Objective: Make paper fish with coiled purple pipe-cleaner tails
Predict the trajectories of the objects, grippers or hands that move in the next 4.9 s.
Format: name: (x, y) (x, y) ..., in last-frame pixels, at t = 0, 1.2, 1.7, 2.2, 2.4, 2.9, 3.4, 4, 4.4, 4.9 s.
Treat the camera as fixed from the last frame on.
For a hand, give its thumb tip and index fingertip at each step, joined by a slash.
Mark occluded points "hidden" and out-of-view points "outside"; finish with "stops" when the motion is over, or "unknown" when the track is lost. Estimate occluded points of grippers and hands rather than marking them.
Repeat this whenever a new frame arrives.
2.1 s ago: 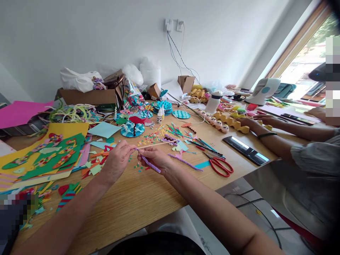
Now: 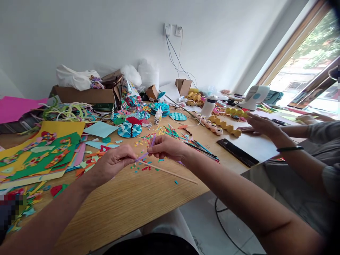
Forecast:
purple pipe cleaner: (147, 152) (136, 151) (131, 150) (134, 148) (132, 149) (131, 151) (135, 152) (137, 155) (142, 158) (138, 150)
thin wooden stick: (166, 171) hidden (160, 147) (152, 146) (152, 145) (150, 144) (155, 144) (161, 149) (167, 154) (150, 144)
left hand: (136, 159)/(137, 163) (130, 150)/(133, 152) (128, 151)/(131, 152) (129, 147)/(131, 149) (130, 149)/(132, 150) (129, 151)/(130, 150) (134, 152)/(132, 157) (135, 155)/(134, 162) (139, 159)/(141, 163) (135, 149)/(136, 151)
right hand: (146, 151)/(150, 152) (141, 153)/(143, 157) (142, 150)/(147, 158) (138, 153)/(140, 161) (140, 151)/(140, 154) (138, 152)/(139, 154) (138, 154)/(138, 156) (144, 153)/(144, 156) (147, 157)/(151, 161) (142, 154)/(144, 158)

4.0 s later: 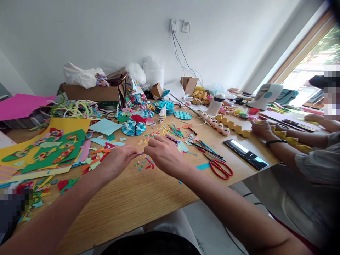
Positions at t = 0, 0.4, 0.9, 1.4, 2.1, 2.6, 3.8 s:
purple pipe cleaner: (141, 154) (145, 156) (141, 148) (146, 158) (141, 147) (141, 147) hidden
thin wooden stick: (166, 148) (172, 153) (154, 142) (155, 142) (156, 142) (155, 142) hidden
left hand: (139, 154)/(137, 160) (142, 158)/(144, 161) (138, 147)/(140, 150) (141, 157)/(143, 162) (139, 147)/(142, 150) (138, 149)/(140, 149) (144, 155)/(144, 159)
right hand: (147, 151)/(148, 155) (150, 156)/(155, 159) (146, 152)/(147, 157) (151, 155)/(152, 158) (145, 147)/(147, 149) (144, 146)/(146, 150) (147, 152)/(145, 155)

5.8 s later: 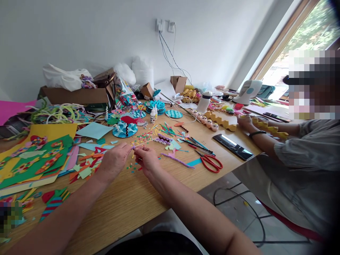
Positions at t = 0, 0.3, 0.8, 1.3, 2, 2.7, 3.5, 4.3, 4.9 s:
purple pipe cleaner: (133, 148) (132, 148) (128, 145) (124, 142) (123, 131) (115, 142) (94, 134) (119, 145) (123, 146)
thin wooden stick: (146, 142) (146, 144) (145, 141) (140, 141) (132, 137) (126, 148) (121, 145) (186, 144) (186, 146)
left hand: (129, 149)/(131, 153) (127, 151)/(130, 154) (123, 146)/(127, 149) (122, 143)/(125, 145) (120, 137)/(122, 135) (126, 146)/(126, 146) (110, 139)/(107, 139) (131, 152)/(130, 151) (134, 153)/(134, 156)
right hand: (133, 148)/(136, 151) (132, 147)/(136, 150) (131, 143)/(134, 146) (133, 148)/(133, 149) (134, 142)/(134, 145) (129, 152)/(129, 157) (135, 154)/(134, 158) (191, 149)/(190, 151) (125, 151)/(125, 152)

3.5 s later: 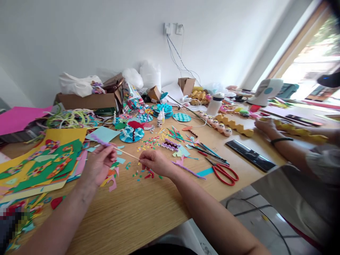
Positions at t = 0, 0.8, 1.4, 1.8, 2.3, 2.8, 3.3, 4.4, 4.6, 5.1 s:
purple pipe cleaner: (101, 142) (125, 153) (130, 154) (131, 159) (130, 157) (129, 151) stops
thin wooden stick: (126, 154) (196, 152) (196, 155) stops
left hand: (116, 147)/(113, 146) (137, 161)/(136, 160) (141, 163)/(140, 165) (131, 154)/(131, 151) (127, 152)/(127, 153) (119, 149)/(117, 149) (122, 150)/(121, 151) (120, 152)/(118, 150) stops
right hand: (142, 162)/(140, 167) (202, 157)/(201, 159) (132, 159)/(131, 160) (136, 158)/(135, 160) (138, 157)/(137, 161) (139, 156)/(137, 149) (141, 153)/(141, 155) (141, 153)/(141, 153) (141, 153)/(141, 153) (139, 155)/(141, 154)

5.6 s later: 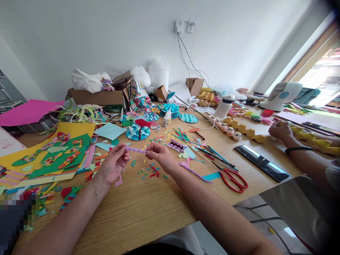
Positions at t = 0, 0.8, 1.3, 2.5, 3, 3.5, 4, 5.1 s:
purple pipe cleaner: (137, 150) (176, 147) stops
purple pipe cleaner: (195, 174) (195, 174) (195, 174) (142, 163) (142, 164) (141, 165) (142, 164) (138, 160)
left hand: (128, 148)/(126, 146) (138, 155)/(138, 152) (139, 158)/(139, 154) (132, 152)/(129, 152) (129, 152)/(127, 154) (130, 152)/(128, 155) (124, 148)/(129, 150) (132, 154)/(127, 153)
right hand: (146, 153)/(148, 153) (185, 145)/(183, 144) (189, 162)/(189, 162) (138, 164)/(141, 166) (138, 165)/(141, 167) (139, 167)/(141, 168) (138, 164)/(142, 166) (139, 163)/(141, 165)

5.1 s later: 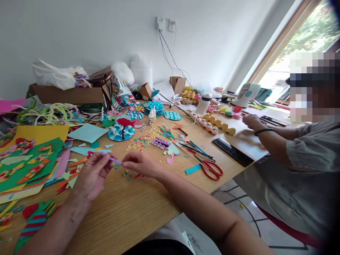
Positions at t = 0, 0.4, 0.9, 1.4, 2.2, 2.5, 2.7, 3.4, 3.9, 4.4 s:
thin wooden stick: (186, 152) (186, 152) (178, 141) (129, 150) (131, 149) (136, 151) (137, 153) (148, 158) (152, 156) (152, 153)
purple pipe cleaner: (118, 162) (128, 172) (122, 179) (119, 169) (122, 173) (126, 179) (125, 180) (106, 184) (129, 167) (134, 165)
left hand: (112, 156)/(106, 155) (113, 157)/(111, 156) (118, 159)/(116, 156) (121, 147)/(120, 144) (119, 148)/(120, 146) (119, 148)/(119, 147) (120, 147)/(120, 147) (122, 149)/(122, 146) (124, 147)/(122, 145) (126, 149)/(125, 148)
right hand: (121, 165)/(123, 167) (183, 149)/(183, 151) (180, 143)/(179, 144) (138, 148)/(136, 151) (138, 149)/(136, 152) (137, 150)/(135, 152) (130, 153)/(127, 150) (120, 157)/(116, 156) (124, 155)/(123, 155) (125, 154)/(124, 155)

